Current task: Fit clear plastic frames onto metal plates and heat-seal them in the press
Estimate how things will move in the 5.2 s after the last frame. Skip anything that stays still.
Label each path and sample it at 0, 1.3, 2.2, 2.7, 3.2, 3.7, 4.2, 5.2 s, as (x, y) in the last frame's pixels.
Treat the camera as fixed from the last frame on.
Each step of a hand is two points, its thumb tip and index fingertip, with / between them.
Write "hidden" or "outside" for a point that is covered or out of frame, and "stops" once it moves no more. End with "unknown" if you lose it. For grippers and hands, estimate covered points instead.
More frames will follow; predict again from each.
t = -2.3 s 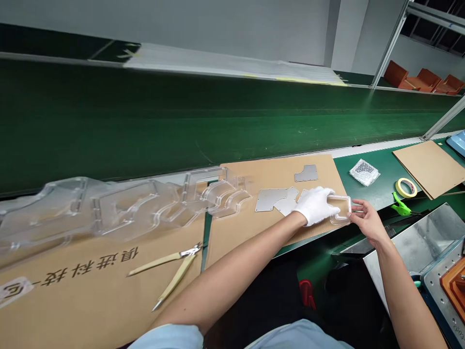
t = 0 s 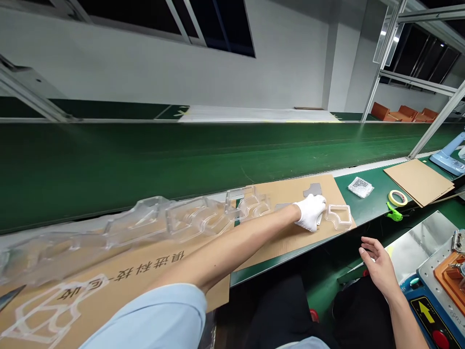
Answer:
metal plate with black face: (319, 215) (341, 253) (327, 238) (343, 203) (357, 202) (369, 238) (354, 206) (352, 202)
left hand: (314, 228)/(318, 220) (314, 248)/(333, 232) (324, 276)/(332, 253) (337, 225)/(335, 220) (347, 233)/(340, 215) (360, 276)/(361, 251) (342, 230)/(346, 223) (339, 221)/(337, 217)
right hand: (361, 248)/(362, 240) (341, 274)/(344, 246) (343, 264)/(336, 227) (338, 231)/(344, 201) (356, 234)/(352, 206) (375, 245)/(346, 226) (363, 219)/(349, 216) (335, 233)/(342, 205)

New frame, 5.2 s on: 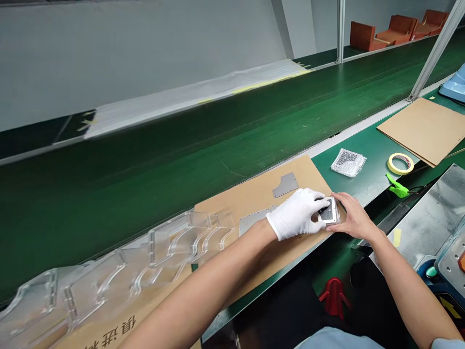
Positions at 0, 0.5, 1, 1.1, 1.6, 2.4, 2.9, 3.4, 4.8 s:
left hand: (326, 219)/(324, 214) (326, 219)/(324, 216) (326, 219)/(321, 216) (326, 219)/(321, 217) (328, 220)/(323, 217) (333, 229)/(324, 216) (319, 210)/(323, 199) (316, 201)/(319, 195) (305, 191)/(309, 196)
right hand: (326, 231)/(329, 193) (326, 230)/(329, 196) (327, 231)/(328, 197) (327, 231)/(328, 196) (327, 231)/(329, 196) (327, 231)/(328, 197) (329, 230)/(331, 196) (334, 225)/(329, 217) (323, 218)/(330, 210)

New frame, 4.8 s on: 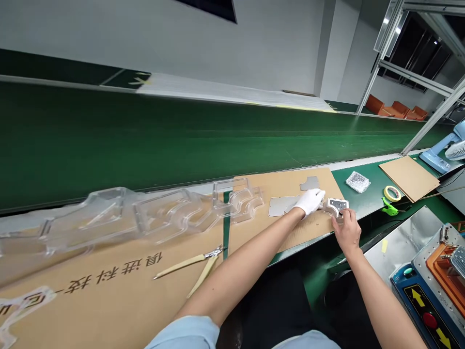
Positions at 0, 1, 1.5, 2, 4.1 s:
clear plastic frame: (336, 208) outside (420, 322) (322, 207) (325, 203)
metal plate with black face: (337, 206) outside (423, 317) (322, 204) (326, 202)
left hand: (325, 193)/(325, 198) (406, 283)/(408, 276) (384, 288)/(379, 295) (328, 293)/(324, 302) (456, 291)/(460, 274)
right hand: (334, 216)/(339, 212) outside (436, 348)/(441, 342) (327, 216)/(327, 212) outside

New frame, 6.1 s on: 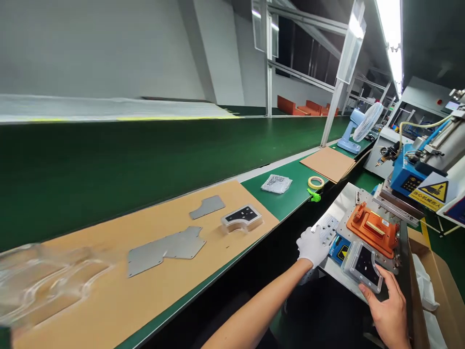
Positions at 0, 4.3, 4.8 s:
sealed clear frame and plate assembly: (364, 266) (315, 149) (322, 160)
right hand: (365, 282)/(374, 266) (316, 146)/(320, 148) (322, 153)/(326, 157)

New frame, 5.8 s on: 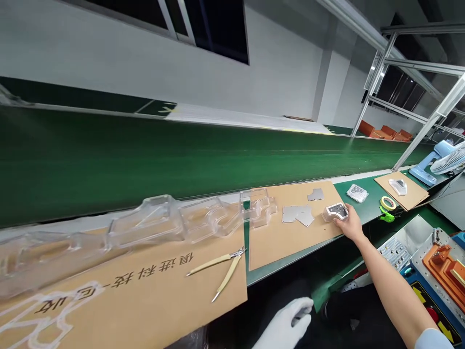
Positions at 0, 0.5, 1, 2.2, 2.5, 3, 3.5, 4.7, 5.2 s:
clear plastic frame: (336, 212) (389, 301) (442, 307) (457, 276) (459, 277) (457, 278) (457, 278) hidden hidden
metal plate with black face: (337, 210) (392, 299) (446, 305) (459, 273) (460, 275) (458, 276) (458, 276) hidden hidden
perforated steel cover plate: (395, 255) (395, 255) (395, 255) (382, 266) (383, 265) (384, 257) (424, 251) (451, 283) (458, 287)
left hand: (308, 317)/(314, 304) (371, 332)/(386, 258) (434, 328)/(435, 271) (381, 283)/(383, 263) (387, 281)/(385, 255) (391, 273)/(383, 254) (417, 260)/(431, 247) (454, 289)/(451, 282) outside
right hand: (336, 220)/(344, 204) (397, 321)/(400, 264) outside (462, 293)/(455, 278) (462, 298)/(459, 279) outside outside (454, 305)/outside (454, 302)/outside

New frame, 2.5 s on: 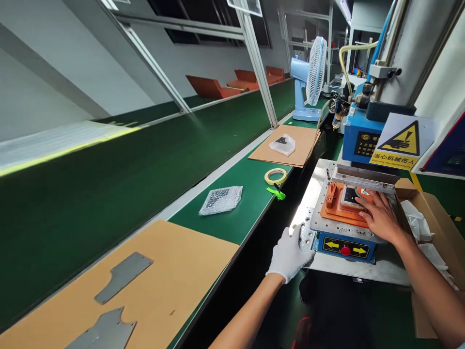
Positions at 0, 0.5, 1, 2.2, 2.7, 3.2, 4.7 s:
perforated steel cover plate: (306, 234) (304, 227) (321, 202) (360, 201) (366, 200) (364, 200) (357, 193)
left hand: (312, 249)/(301, 226) (313, 238)/(300, 225) (310, 224)/(317, 198) (354, 211)/(353, 204) (372, 211)/(369, 191) (372, 213)/(369, 191) (328, 194)/(329, 203)
right hand: (362, 211)/(356, 198) (379, 227)/(384, 214) (372, 213)/(379, 203) (362, 218)/(373, 206) (361, 217)/(372, 204) (368, 218)/(375, 202) (336, 202)/(338, 194)

